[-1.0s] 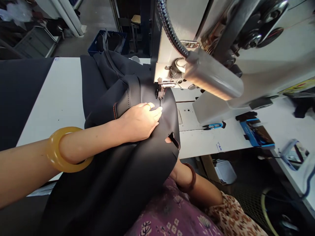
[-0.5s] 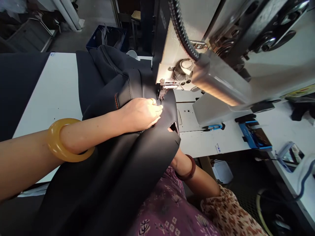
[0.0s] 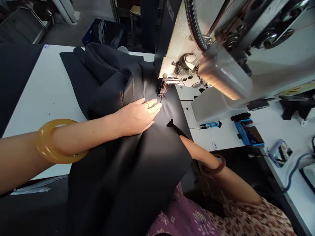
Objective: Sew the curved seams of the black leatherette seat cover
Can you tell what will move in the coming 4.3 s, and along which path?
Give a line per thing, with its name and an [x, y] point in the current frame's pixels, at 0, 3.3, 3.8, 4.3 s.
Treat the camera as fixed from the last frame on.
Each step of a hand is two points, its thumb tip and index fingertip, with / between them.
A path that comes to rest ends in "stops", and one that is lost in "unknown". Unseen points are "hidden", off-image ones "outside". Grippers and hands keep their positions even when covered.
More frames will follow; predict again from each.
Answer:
black leatherette seat cover: [130, 138] [131, 113] [123, 110] [126, 102]
left hand: [153, 121]/[160, 111] [199, 150]/[187, 141] [160, 163]/[153, 167] [161, 125]/[164, 115]

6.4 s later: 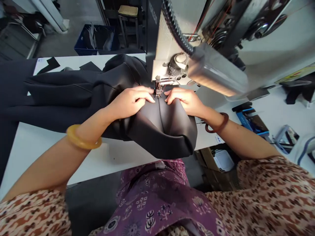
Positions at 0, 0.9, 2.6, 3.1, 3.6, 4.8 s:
black leatherette seat cover: [111, 95] [114, 93] [107, 93] [99, 93] [111, 117] [109, 129]
left hand: [143, 101]/[152, 105] [150, 135]/[131, 122] [133, 120]/[145, 120] [131, 99]/[140, 104] [141, 112]/[142, 101] [155, 118]/[153, 121]
right hand: [172, 101]/[169, 107] [171, 127]/[172, 123] [177, 104]/[174, 109] unknown

